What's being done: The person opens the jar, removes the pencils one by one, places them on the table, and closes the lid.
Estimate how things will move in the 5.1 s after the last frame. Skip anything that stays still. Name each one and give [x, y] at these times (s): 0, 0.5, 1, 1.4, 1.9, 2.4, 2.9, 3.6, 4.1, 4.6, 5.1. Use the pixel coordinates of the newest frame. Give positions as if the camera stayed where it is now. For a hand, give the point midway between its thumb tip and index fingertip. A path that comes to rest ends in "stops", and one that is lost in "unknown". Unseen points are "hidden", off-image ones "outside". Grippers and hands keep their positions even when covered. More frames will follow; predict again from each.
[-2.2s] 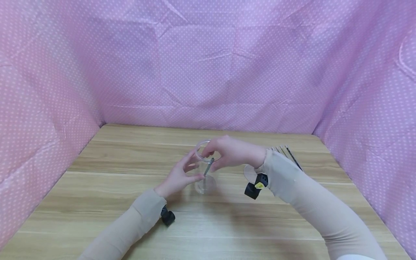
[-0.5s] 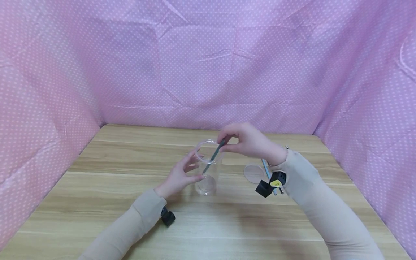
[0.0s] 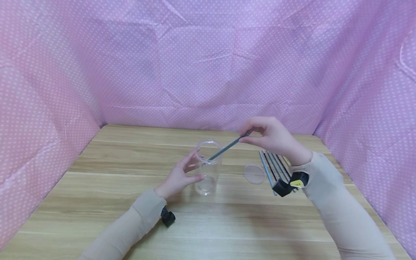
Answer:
teal striped pencil: [228, 147] [236, 147] [239, 151] [237, 155] [234, 158] [234, 191] [254, 165] [274, 151] [285, 151] [304, 153] [308, 158]
right hand: [240, 139] [266, 144] [264, 152] [260, 161] [254, 167] [250, 180] [272, 168] [294, 165] [300, 163] [317, 163] [320, 165]

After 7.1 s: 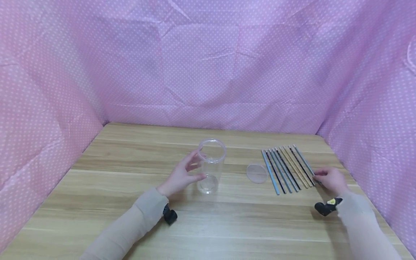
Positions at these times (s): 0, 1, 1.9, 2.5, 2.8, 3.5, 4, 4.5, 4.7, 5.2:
clear round plastic jar lid: [256, 173] [256, 173] [256, 173] [256, 173] [254, 173] [252, 172] [246, 168] [243, 161] [242, 158] [237, 149]
right hand: [316, 178] [296, 164] [258, 169] [248, 177] [246, 178] [243, 175] [241, 171] [245, 167] [244, 165] [234, 152]

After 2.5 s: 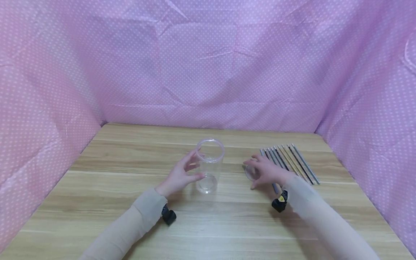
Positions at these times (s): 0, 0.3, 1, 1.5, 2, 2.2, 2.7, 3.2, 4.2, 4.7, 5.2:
clear round plastic jar lid: [254, 173] [253, 172] [251, 171] [245, 168] [242, 160] [240, 158] [236, 149] [237, 145] [212, 147] stops
right hand: [247, 176] [245, 177] [242, 174] [240, 171] [244, 167] [242, 164] [233, 151] [232, 148] [208, 153] [210, 154] [210, 156]

